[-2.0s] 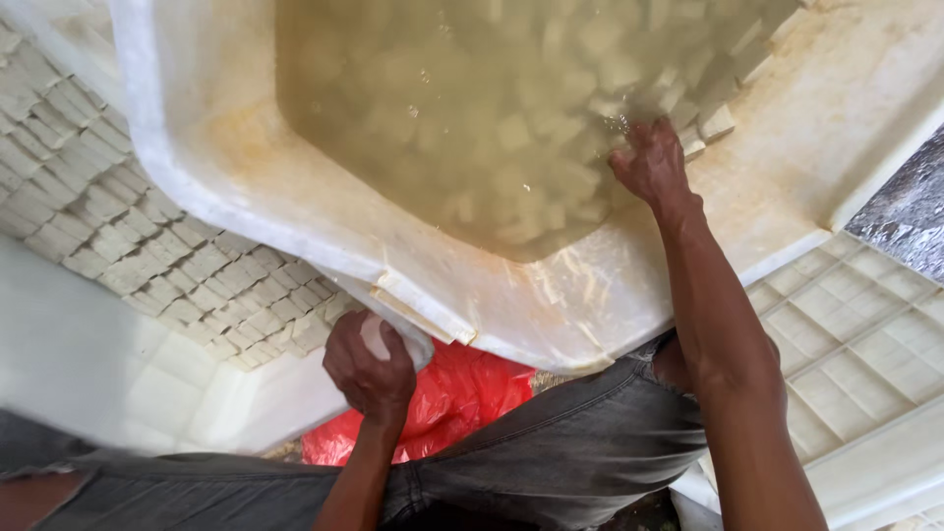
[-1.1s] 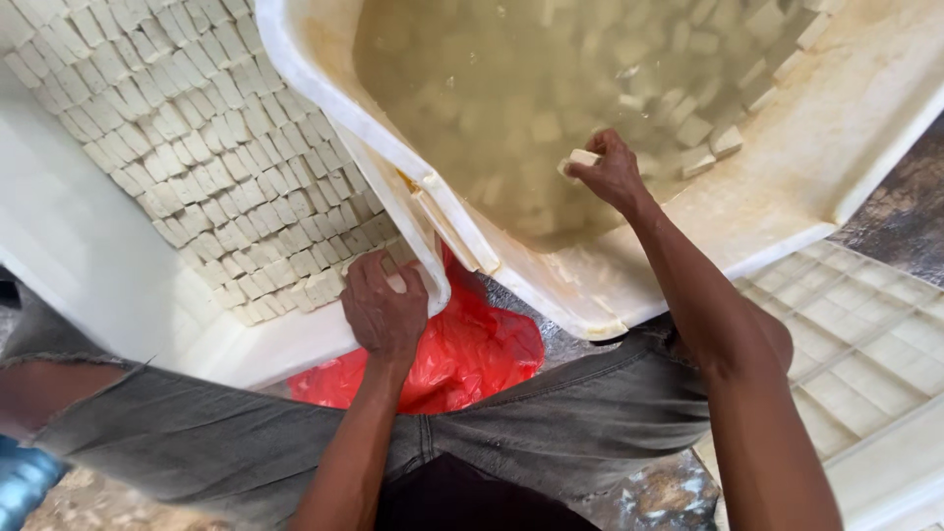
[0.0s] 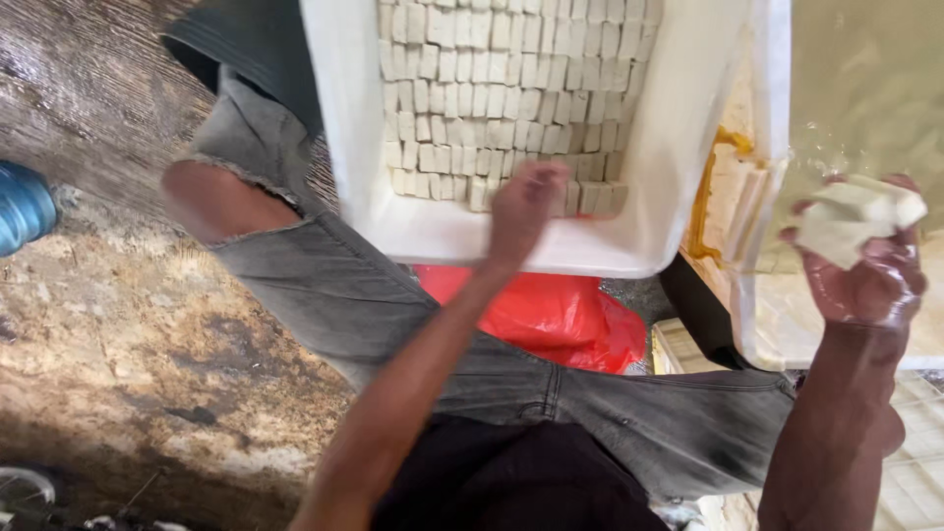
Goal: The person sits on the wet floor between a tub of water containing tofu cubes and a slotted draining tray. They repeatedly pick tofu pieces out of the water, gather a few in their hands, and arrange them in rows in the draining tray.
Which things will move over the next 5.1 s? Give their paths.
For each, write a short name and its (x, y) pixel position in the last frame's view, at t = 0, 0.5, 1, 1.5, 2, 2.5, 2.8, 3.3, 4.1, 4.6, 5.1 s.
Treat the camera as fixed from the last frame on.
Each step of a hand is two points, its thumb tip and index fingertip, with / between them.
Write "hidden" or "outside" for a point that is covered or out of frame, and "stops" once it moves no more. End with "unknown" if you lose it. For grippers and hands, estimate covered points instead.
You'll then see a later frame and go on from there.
handful of white tofu cubes: (855, 218) (612, 201) (451, 189) hidden hidden hidden hidden hidden hidden hidden hidden
handful of white tofu cubes: hidden hidden hidden hidden hidden hidden (666, 257) (702, 237) (613, 259) (628, 250) (616, 269)
left hand: (559, 174)/(562, 164) (464, 165)/(437, 164) (452, 193)/(433, 177) (490, 195)/(467, 174) (555, 225)/(552, 213) (554, 226)/(556, 213) (561, 226)/(561, 213) (563, 218)/(557, 203) (598, 227)/(625, 227) (596, 221)/(622, 209) (604, 228)/(635, 223)
right hand: (857, 246)/(855, 214) (459, 199)/(441, 182) (453, 202)/(445, 170) (731, 240)/(726, 225) (669, 253)/(670, 245) (662, 253)/(660, 251) (660, 240)/(657, 242) (699, 227)/(691, 232) (600, 288)/(637, 229) (625, 283)/(662, 236) (604, 295)/(620, 255)

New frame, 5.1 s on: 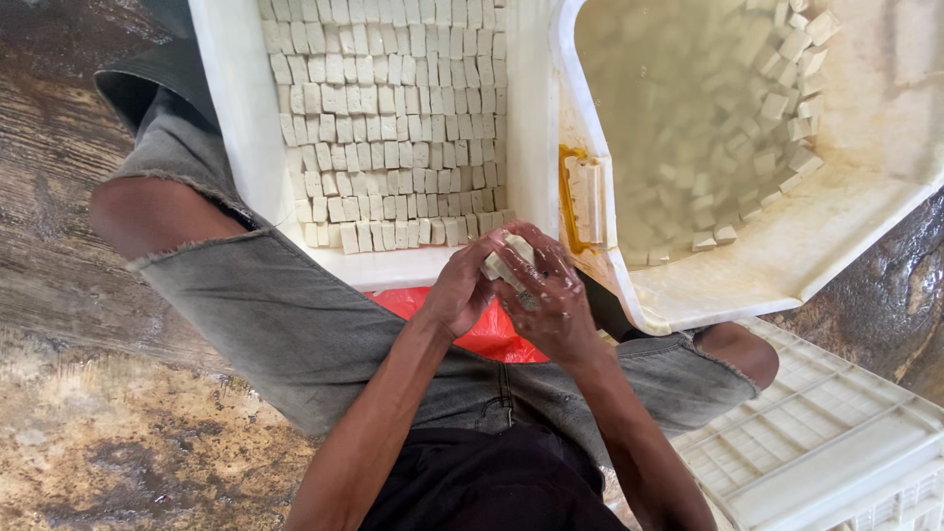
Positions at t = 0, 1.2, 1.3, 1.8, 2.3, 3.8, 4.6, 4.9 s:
handful of white tofu cubes: (509, 261) (477, 222) (480, 218) hidden hidden hidden hidden hidden
handful of white tofu cubes: hidden hidden hidden hidden hidden (674, 194) (681, 173) (686, 163)
left hand: (493, 232)/(518, 228) (468, 206)/(475, 186) (474, 210)/(476, 184) (476, 227)/(477, 217) (465, 229)/(453, 217) (494, 263)/(494, 247) (501, 259)/(501, 244) (510, 257)/(511, 240)
right hand: (504, 283)/(504, 238) (500, 220)/(465, 204) (491, 230)/(465, 189) (473, 221)/(466, 205) (659, 196)/(665, 197) (656, 195)/(673, 177) (664, 176)/(699, 155) (686, 153)/(700, 152)

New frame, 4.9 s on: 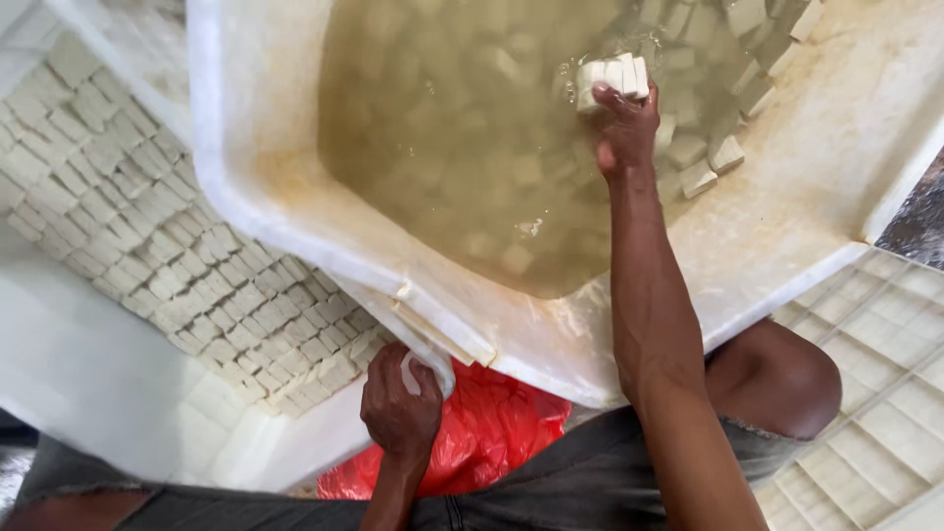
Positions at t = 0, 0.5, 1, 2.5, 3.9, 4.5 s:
handful of white tofu cubes: (614, 80) (369, 279) (345, 309) hidden hidden hidden
handful of white tofu cubes: hidden hidden hidden (577, 136) (540, 133) (472, 82)
left hand: (413, 360)/(404, 343) (315, 331)/(313, 318) (353, 319)/(339, 293) (353, 349)/(335, 331) stops
right hand: (599, 74)/(634, 45) (385, 308)/(357, 232) (382, 311)/(333, 314) (567, 146)/(576, 116) (530, 135)/(543, 106) (451, 105)/(448, 56)

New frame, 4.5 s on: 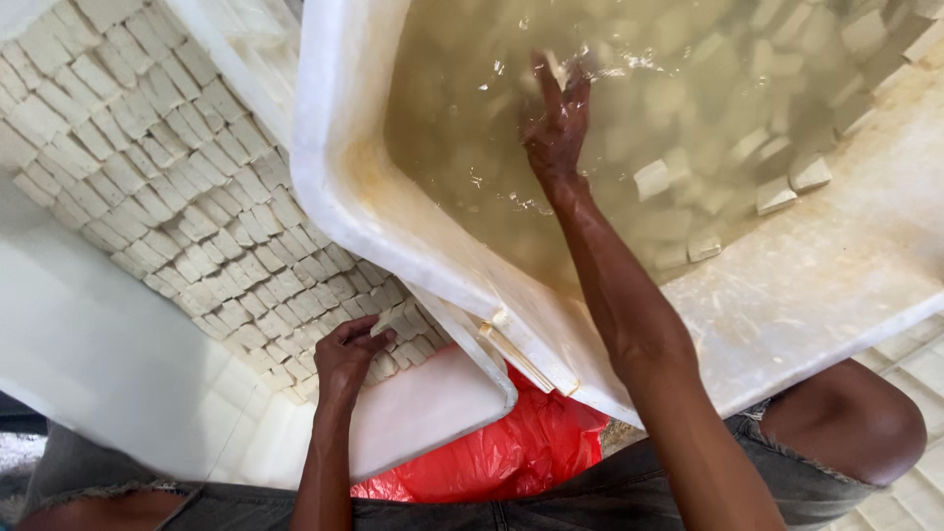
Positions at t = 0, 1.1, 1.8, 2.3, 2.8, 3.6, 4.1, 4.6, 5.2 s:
handful of white tofu cubes: (558, 69) (550, 90) (389, 464) (308, 340) (353, 317) (365, 334) hidden hidden hidden
left hand: (391, 336)/(375, 322) (362, 315)/(345, 298) (318, 400)/(416, 378) (249, 326)/(255, 296) (341, 323)/(339, 295) (371, 338)/(359, 312) (331, 361)/(304, 337) (344, 369)/(323, 352) (347, 362)/(326, 346)
right hand: (526, 91)/(541, 38) (543, 97)/(559, 42) (388, 523)/(341, 518) (333, 358)/(282, 330) (370, 318)/(336, 303) (352, 359)/(332, 330) (656, 226)/(637, 201) (665, 241)/(651, 228) (660, 263)/(672, 236)

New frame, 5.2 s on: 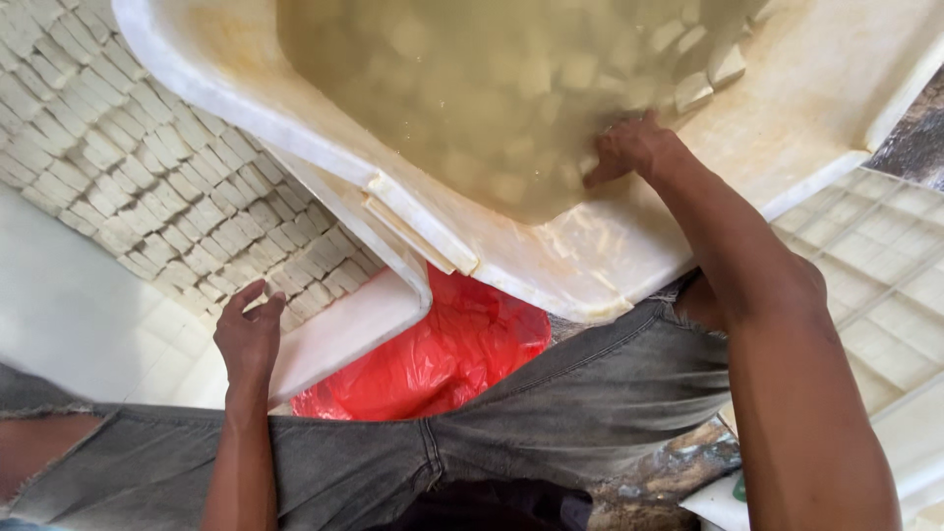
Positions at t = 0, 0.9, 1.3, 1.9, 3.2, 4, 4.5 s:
handful of white tofu cubes: (593, 165) (600, 192) (606, 199) (441, 241) (101, 461) (170, 428) (167, 451)
left hand: (279, 294)/(259, 282) (280, 290)/(262, 282) (276, 291)/(258, 282) (351, 250)/(390, 165) (44, 472)/(72, 336) (100, 451)/(102, 336) (128, 426)/(131, 333)
right hand: (594, 183)/(606, 157) (593, 194)/(595, 187) (565, 205)/(553, 201) (409, 287)/(448, 159) (173, 489)/outside (215, 442)/(189, 375) (186, 516)/(134, 449)

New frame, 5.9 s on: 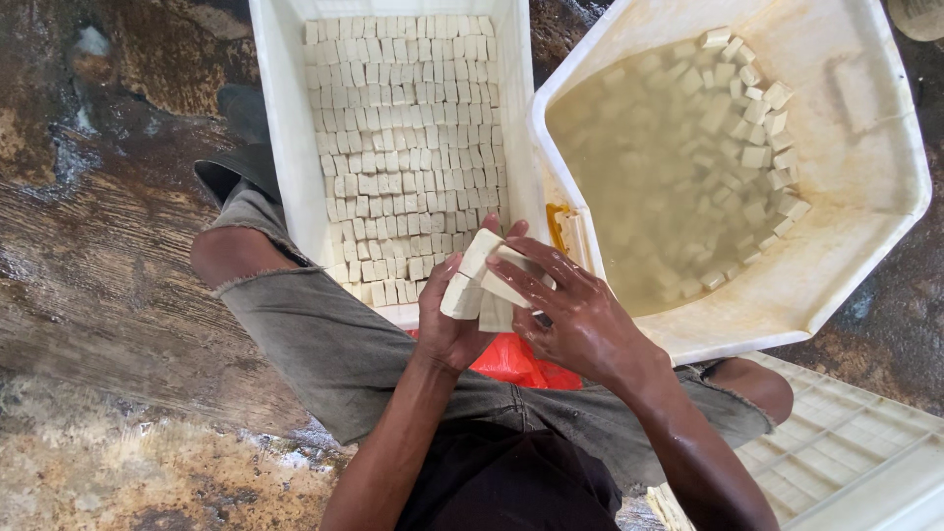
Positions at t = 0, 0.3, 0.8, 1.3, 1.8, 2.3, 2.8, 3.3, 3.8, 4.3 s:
handful of white tofu cubes: (488, 277) (509, 278) (504, 276) (508, 280) (508, 289) (523, 287) (526, 302) (477, 262) (463, 271) (504, 271)
left hand: (455, 255)/(497, 219) (455, 253)/(501, 219) (449, 254)/(501, 224) (467, 259)/(523, 256) (458, 266)/(510, 240) (444, 262)/(502, 235) (473, 276)/(527, 267) (411, 268)/(454, 243) (413, 285)/(450, 267) (443, 292)/(472, 283)
right hand: (523, 311)/(494, 262) (552, 295)/(543, 245) (556, 285)/(581, 224) (512, 273)/(539, 200) (501, 310)/(538, 245) (532, 315)/(577, 229) (515, 348)/(559, 260) (453, 293)/(524, 214) (435, 304)/(492, 221) (483, 293)/(529, 222)

